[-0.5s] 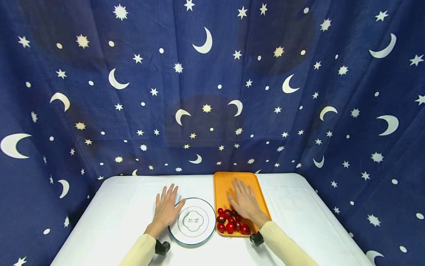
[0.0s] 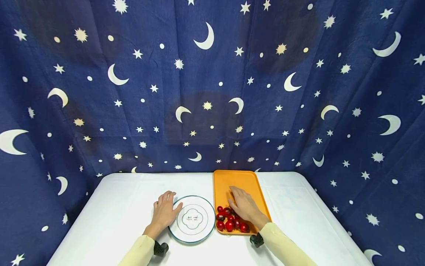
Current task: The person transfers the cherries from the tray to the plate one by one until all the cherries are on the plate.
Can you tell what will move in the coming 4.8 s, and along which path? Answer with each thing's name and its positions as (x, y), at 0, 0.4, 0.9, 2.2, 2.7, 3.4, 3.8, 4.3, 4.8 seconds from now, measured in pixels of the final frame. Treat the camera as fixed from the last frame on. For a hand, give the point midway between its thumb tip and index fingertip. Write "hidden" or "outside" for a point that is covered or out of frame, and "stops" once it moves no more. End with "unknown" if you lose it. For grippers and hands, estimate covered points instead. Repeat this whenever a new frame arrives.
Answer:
small red cherry: hidden hidden hidden (232, 208) (228, 201) (214, 199) (209, 203) (207, 204) (204, 208)
left hand: (185, 200) (183, 205) stops
right hand: (236, 194) (236, 198) (235, 200) (244, 206) (242, 201) (228, 198) (224, 201) (222, 203) (219, 205)

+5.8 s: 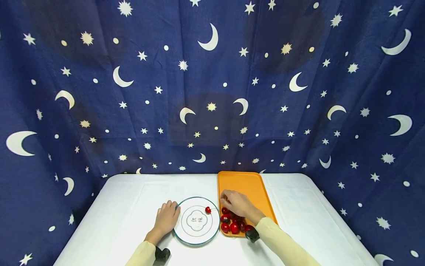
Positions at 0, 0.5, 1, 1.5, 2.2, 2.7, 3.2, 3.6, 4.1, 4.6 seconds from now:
small red cherry: (224, 211) (225, 210) (225, 209) (226, 209) (227, 205) (228, 202) (226, 199) (223, 202) (215, 205) (214, 209)
right hand: (228, 202) (229, 211) (229, 213) (230, 213) (232, 207) (232, 203) (233, 198) (231, 201) (224, 203) (223, 208)

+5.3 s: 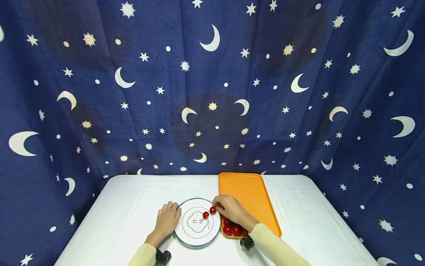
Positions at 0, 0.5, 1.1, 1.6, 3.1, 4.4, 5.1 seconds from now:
dark red cherry: hidden hidden hidden hidden (231, 206) (215, 202) (212, 206)
right hand: (221, 209) (221, 206) (230, 206) (233, 212) (235, 208) (219, 205) (216, 208)

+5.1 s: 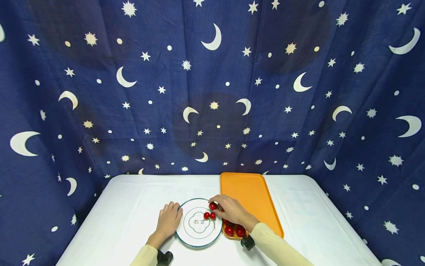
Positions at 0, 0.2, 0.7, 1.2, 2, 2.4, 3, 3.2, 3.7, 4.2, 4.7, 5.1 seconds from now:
large dark red cherry: (230, 222) (230, 222) (230, 222) (230, 222) (230, 222) (229, 220) (229, 216) (229, 215) (227, 208) (219, 207) (216, 208) (214, 210)
right hand: (218, 208) (217, 210) (223, 206) (232, 211) (232, 219) (232, 222) (231, 219) (232, 219) (230, 210) (223, 211) (220, 211) (219, 212)

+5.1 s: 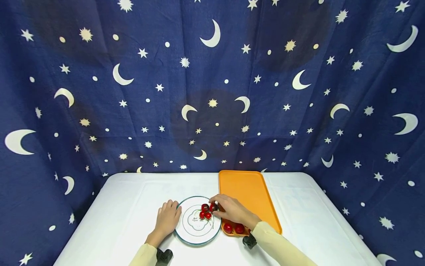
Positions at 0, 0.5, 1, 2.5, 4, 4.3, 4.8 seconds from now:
large red cherry: (228, 228) (228, 228) (228, 228) (227, 223) (220, 210) (217, 211) (214, 213)
right hand: (218, 210) (226, 204) (231, 213) (232, 225) (226, 211) (222, 214) (220, 214)

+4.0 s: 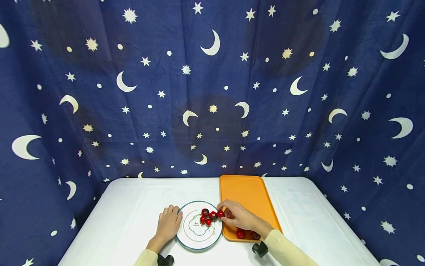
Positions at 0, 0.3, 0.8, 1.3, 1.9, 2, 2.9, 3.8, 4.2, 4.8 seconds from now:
small bright red cherry: hidden hidden hidden (241, 225) (241, 225) (241, 225) (239, 225) (233, 216) (225, 212) (216, 215)
right hand: (226, 216) (223, 218) (221, 218) (231, 214) (243, 219) (246, 219) (246, 223) (244, 216) (237, 212) (227, 214)

